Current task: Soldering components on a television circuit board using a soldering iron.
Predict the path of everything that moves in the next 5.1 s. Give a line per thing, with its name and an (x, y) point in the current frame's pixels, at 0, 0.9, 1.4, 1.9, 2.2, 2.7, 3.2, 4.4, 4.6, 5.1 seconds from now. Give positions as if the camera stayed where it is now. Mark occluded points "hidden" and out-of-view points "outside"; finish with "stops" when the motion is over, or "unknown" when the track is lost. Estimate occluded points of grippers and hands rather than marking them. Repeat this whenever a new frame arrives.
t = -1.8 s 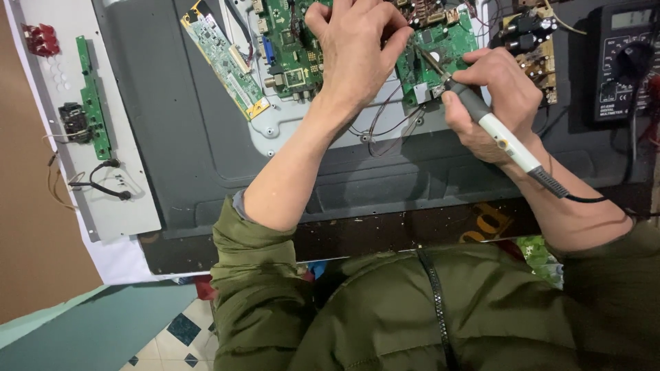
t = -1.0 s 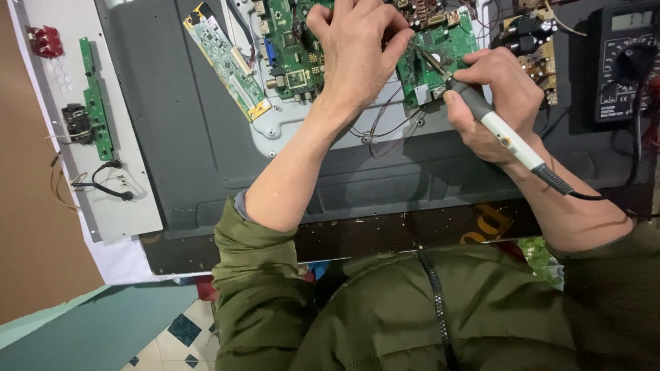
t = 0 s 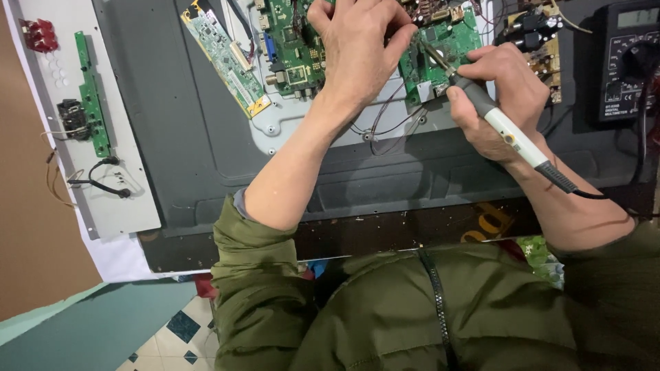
white and grey soldering iron: (494, 116) (499, 116) (494, 116) (492, 118) (483, 127) (492, 119) stops

